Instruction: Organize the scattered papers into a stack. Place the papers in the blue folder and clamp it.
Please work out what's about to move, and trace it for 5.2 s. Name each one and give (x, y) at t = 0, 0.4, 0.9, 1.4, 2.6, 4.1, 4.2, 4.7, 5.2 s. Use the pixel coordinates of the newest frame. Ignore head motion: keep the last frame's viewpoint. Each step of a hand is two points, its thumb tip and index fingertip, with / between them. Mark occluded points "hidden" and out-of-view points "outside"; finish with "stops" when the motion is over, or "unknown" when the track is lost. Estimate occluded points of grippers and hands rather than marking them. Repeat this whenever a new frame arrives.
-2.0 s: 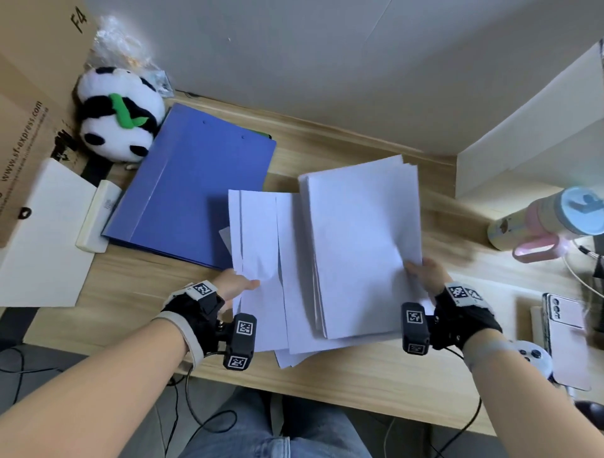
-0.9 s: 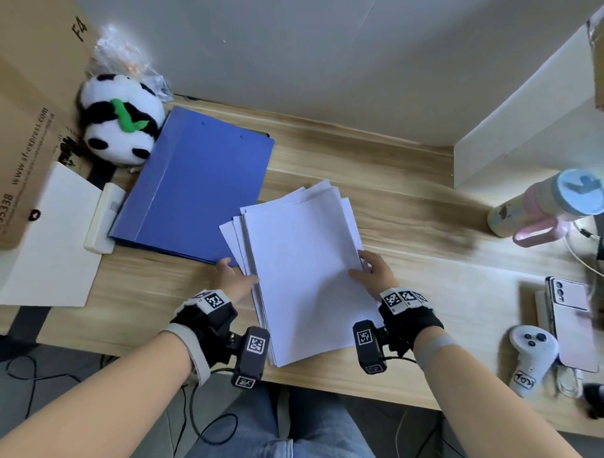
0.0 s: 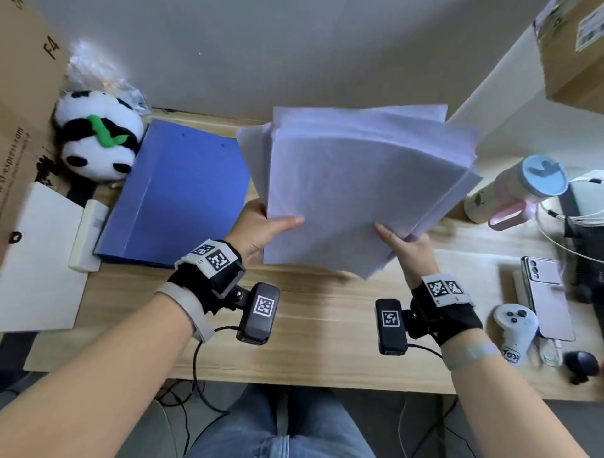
stack of white paper: (354, 189) (346, 209) (345, 224) (341, 235) (335, 238) (445, 292) (443, 291) (447, 284) (447, 284)
left hand: (301, 220)/(299, 206) (315, 224)/(303, 203) (307, 232)/(304, 215) (304, 238)/(301, 225) (307, 246)/(296, 224) (394, 288)/(406, 287) (390, 287)/(400, 284) (313, 234)/(325, 234) (155, 213)/(160, 203)
right hand: (376, 229)/(380, 223) (368, 233)/(378, 215) (424, 172)/(427, 160) (414, 166)/(436, 158) (353, 257)/(368, 235) (485, 313)/(473, 304) (486, 310)/(480, 301) (386, 244)/(379, 242) (254, 238)/(248, 241)

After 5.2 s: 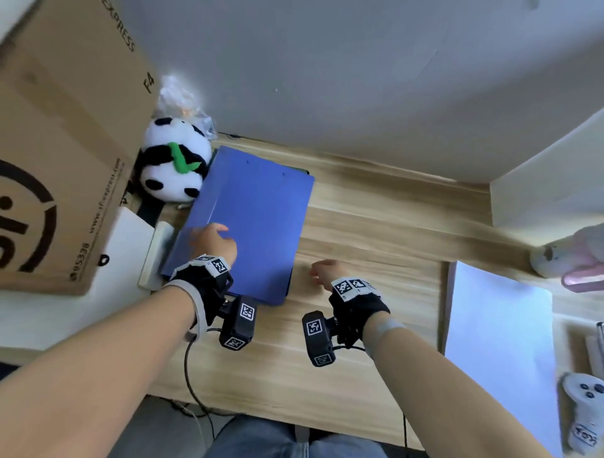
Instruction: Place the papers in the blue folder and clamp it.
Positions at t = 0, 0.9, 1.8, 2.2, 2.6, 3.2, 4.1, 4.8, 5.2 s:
blue folder: (245, 222) (312, 234) (429, 317) (442, 343) (375, 316) (352, 299) (342, 296) (330, 295) (330, 295)
left hand: (222, 241)/(224, 230) (271, 244)/(269, 236) (393, 309)/(390, 317) (472, 243)/(482, 241) (335, 233)/(329, 249) (264, 270)/(245, 251) (258, 264)/(225, 254) (299, 271)/(288, 243) (433, 300)/(431, 293)
right hand: (310, 272)/(304, 274) (363, 274)/(359, 273) (503, 342)/(492, 336) (480, 301)/(458, 300) (359, 291)/(346, 294) (355, 315)/(369, 319) (378, 270)/(371, 272) (460, 341)/(455, 336) (535, 346)/(536, 342)

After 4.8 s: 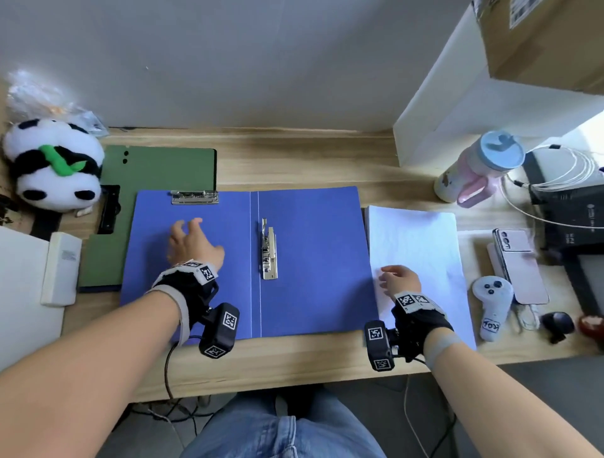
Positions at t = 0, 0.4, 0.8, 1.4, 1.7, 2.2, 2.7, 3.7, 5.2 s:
sheaf of white paper: hidden hidden hidden (420, 272) (420, 272) (428, 272) (426, 266) (351, 211) (326, 257)
left hand: (215, 248)/(199, 224) (348, 245)/(348, 239) (366, 253)/(371, 254) (376, 256)/(382, 252) (368, 254)/(373, 253) (401, 252)/(392, 252) (391, 256)/(394, 252) (312, 224)/(313, 214) (229, 271)/(239, 269)
right hand: (382, 276)/(378, 273) (443, 263)/(446, 260) (447, 258)/(452, 260) (443, 255)/(457, 249) (444, 255)/(458, 247) (445, 255)/(459, 246) (445, 251)/(467, 241) (372, 231)/(374, 227) (357, 253)/(359, 255)

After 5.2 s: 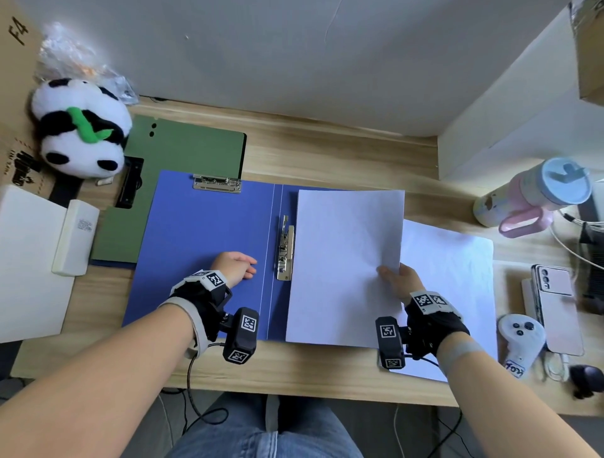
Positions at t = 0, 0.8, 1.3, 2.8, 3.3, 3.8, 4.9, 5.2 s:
blue folder: (270, 262) (270, 262) (270, 262) (270, 262) (270, 262) (263, 265) (337, 266) (331, 266)
sheaf of white paper: (345, 266) (334, 263) (334, 263) (335, 261) stops
left hand: (244, 265)/(254, 264) (246, 265)/(260, 265) (275, 230)/(270, 216) (285, 273)/(271, 278) (189, 247)/(199, 254) (142, 233)/(134, 244) (275, 265)/(271, 272) (283, 275)/(280, 281)
right hand: (380, 267)/(380, 269) (372, 264)/(374, 265) (371, 264)/(371, 263) (376, 260)/(385, 256) (269, 268)/(259, 271) (253, 267)/(249, 273) (394, 273)/(387, 269) (381, 271)/(379, 274)

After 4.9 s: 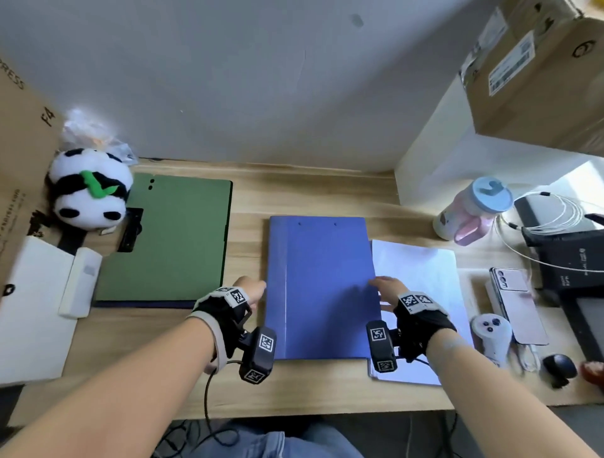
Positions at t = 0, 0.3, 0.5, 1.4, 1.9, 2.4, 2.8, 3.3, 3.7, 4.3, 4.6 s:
blue folder: (321, 286) (316, 288) (308, 274) (322, 261) (266, 268) (263, 275) (265, 279) (263, 276) (265, 278) (264, 288) (264, 291)
left hand: (264, 288)/(261, 294) (273, 298)/(271, 305) (270, 281)/(256, 279) (272, 266)/(264, 273) (220, 177)/(245, 207) (159, 258)/(164, 248) (174, 244)/(161, 251) (170, 235)/(168, 235) (173, 240)/(166, 238) (172, 247)/(161, 248) (173, 250)/(161, 251)
right hand: (370, 285)/(364, 283) (359, 286)/(359, 290) (352, 276)/(349, 277) (358, 247)/(362, 250) (245, 247)/(235, 238) (255, 272)/(255, 278) (254, 221)/(250, 227) (198, 197)/(206, 205) (207, 201)/(204, 203) (205, 211)/(208, 210) (202, 208)/(207, 214)

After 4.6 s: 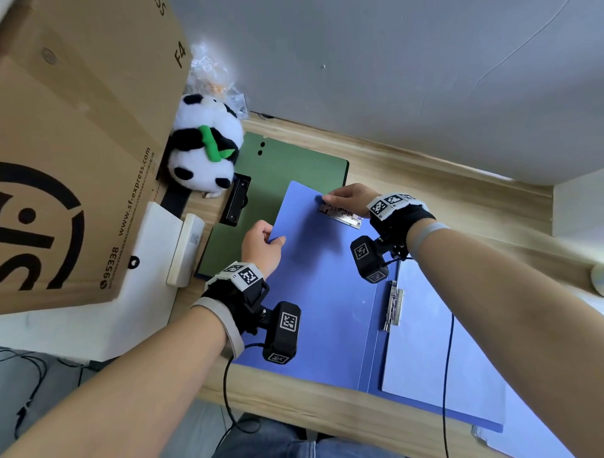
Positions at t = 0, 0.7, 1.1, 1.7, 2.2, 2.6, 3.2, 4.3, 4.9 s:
blue folder: (371, 307) (374, 317) (378, 315) (392, 325) stops
sheaf of white paper: hidden hidden hidden hidden (551, 379) (557, 383) outside (342, 320) (319, 303)
left hand: (282, 237)/(273, 239) (274, 250)/(275, 245) (266, 258)/(257, 237) (439, 307)/(439, 290) (506, 358)/(506, 336) (478, 357)/(482, 347) (592, 331)/(595, 318) (317, 284)/(312, 289) (287, 248)/(285, 254)
right hand: (323, 197)/(323, 202) (375, 218)/(351, 210) (471, 291)/(457, 281) (602, 379)/outside outside outside outside (398, 293)/(393, 300) (375, 273)/(375, 284)

